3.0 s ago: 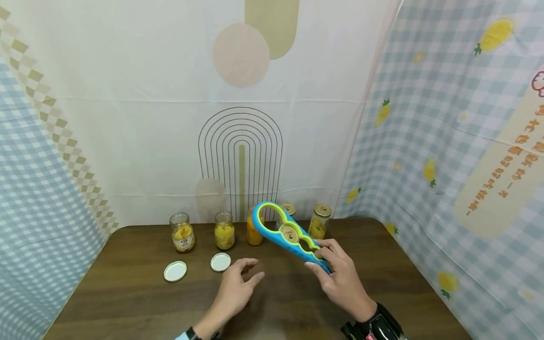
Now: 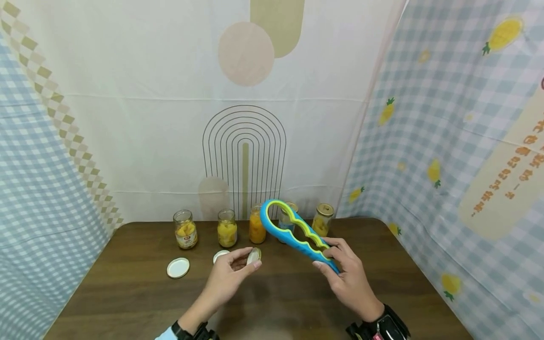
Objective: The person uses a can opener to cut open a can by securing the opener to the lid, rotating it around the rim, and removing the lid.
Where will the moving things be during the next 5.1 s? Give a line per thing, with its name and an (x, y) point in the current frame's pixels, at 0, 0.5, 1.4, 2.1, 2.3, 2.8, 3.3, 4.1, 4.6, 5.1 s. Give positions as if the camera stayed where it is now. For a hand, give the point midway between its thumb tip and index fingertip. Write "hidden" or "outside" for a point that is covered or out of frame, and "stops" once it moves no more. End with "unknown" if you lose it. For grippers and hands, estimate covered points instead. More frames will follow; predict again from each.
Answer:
gold jar lid with white inside: (253, 257) (255, 267) (258, 278) (260, 271) (261, 265) (261, 260) (260, 260) (255, 260) stops
left hand: (260, 254) (263, 264) (259, 283) (262, 275) (264, 270) (265, 264) (265, 264) (268, 254) (259, 280) (259, 279)

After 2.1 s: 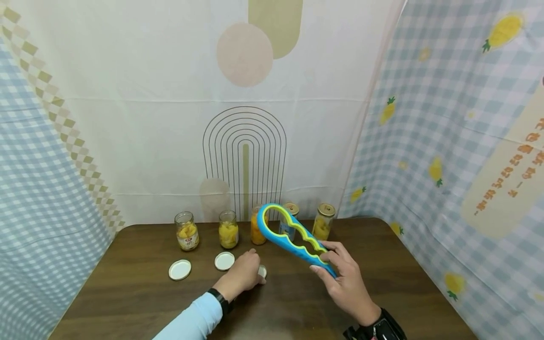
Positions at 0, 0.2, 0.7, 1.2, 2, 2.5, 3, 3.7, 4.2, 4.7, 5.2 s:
blue and green jar opener: (294, 239) (294, 239) (299, 236) (299, 236) (301, 233) (307, 234) stops
gold jar lid with white inside: (261, 272) (262, 266) (262, 261) (261, 261) (255, 261) stops
left hand: (264, 276) (266, 271) (267, 265) (267, 264) (269, 255) (260, 281) (260, 280) (285, 261) (288, 231) (295, 216) (296, 221)
right hand: (316, 265) (316, 264) (319, 262) (320, 263) (322, 260) (327, 261) stops

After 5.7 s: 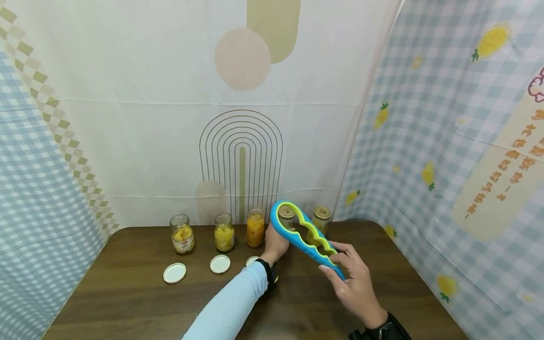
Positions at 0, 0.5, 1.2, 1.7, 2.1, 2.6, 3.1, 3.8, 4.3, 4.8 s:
blue and green jar opener: (305, 238) (304, 236) (296, 240) (290, 241) (284, 245) (282, 247) (283, 248) (284, 254) (281, 264) (283, 262)
glass jar with blue label: (286, 226) (288, 231) (277, 261) (276, 258) (276, 260) (275, 262) (275, 265) (274, 275) (273, 287) (272, 288)
gold jar lid with white inside: (286, 212) (290, 217) (280, 243) (280, 241) (281, 242) (280, 245) (281, 246) (282, 252) (279, 263) (281, 261)
left hand: (292, 223) (293, 233) (284, 248) (284, 251) (283, 254) (283, 256) (283, 258) (285, 262) (282, 274) (280, 273)
right hand: (325, 265) (323, 263) (316, 266) (309, 266) (304, 267) (304, 268) (306, 269) (310, 275) (310, 283) (311, 282)

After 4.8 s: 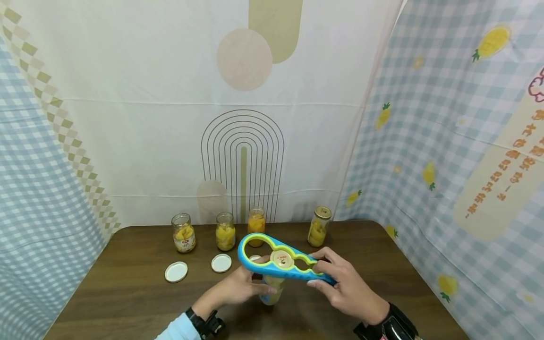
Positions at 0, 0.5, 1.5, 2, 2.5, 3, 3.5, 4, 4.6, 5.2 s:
blue and green jar opener: (284, 261) (306, 243) (327, 234) (327, 232) (318, 233) (317, 232) (316, 233) (315, 232) (316, 233) (311, 234)
glass jar with blue label: (273, 287) (266, 271) (282, 246) (285, 238) (287, 234) (289, 229) stops
gold jar lid with white inside: (282, 260) (305, 242) (327, 230) (327, 229) (318, 230) (316, 230) (315, 231) (314, 230) (315, 229) (310, 231)
left hand: (281, 272) (275, 263) (290, 239) (292, 230) (292, 224) (293, 221) (291, 223) (289, 227) (281, 255) (265, 271)
right hand: (312, 281) (326, 269) (342, 260) (344, 260) (334, 260) (333, 261) stops

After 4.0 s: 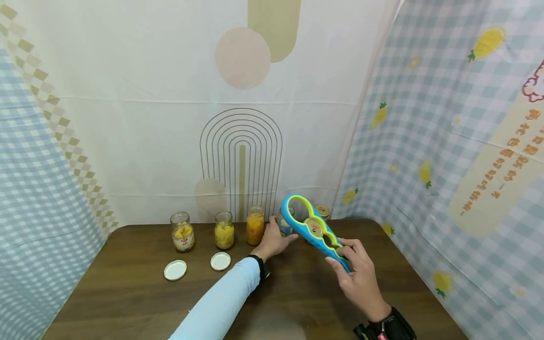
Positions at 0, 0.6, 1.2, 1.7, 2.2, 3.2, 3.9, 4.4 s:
blue and green jar opener: (314, 230) (315, 231) (311, 232) (295, 238) (290, 247) (321, 232) stops
gold jar lid with white inside: (314, 228) (314, 227) (310, 229) (294, 237) (288, 246) (268, 265) (283, 287) (289, 295)
left hand: (287, 225) (280, 253) (264, 269) (287, 239) (289, 236) (274, 260) (291, 285) (293, 297)
right hand: (331, 258) (332, 257) (328, 259) (316, 266) (311, 271) (338, 259) stops

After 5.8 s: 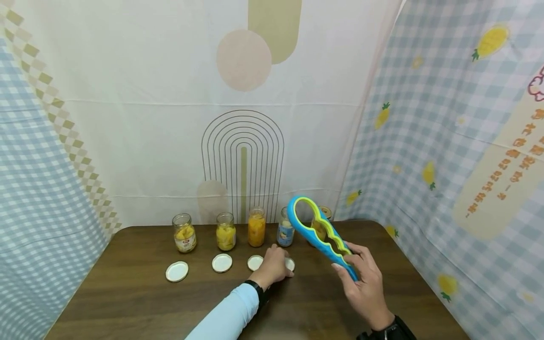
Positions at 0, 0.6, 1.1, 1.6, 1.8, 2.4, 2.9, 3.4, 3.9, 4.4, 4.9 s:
blue and green jar opener: (320, 235) (318, 234) (319, 233) (323, 231) (325, 231) (334, 234) (339, 237) (349, 236) (356, 240) (360, 244) (361, 246)
left hand: (294, 266) (295, 264) (297, 263) (297, 275) (295, 286) (275, 304) (283, 304) (305, 269) (319, 240) (318, 232) (325, 226)
right hand: (338, 264) (334, 263) (335, 261) (339, 259) (341, 260) (350, 264) (356, 266) (365, 268) (371, 271) (376, 274) (378, 277)

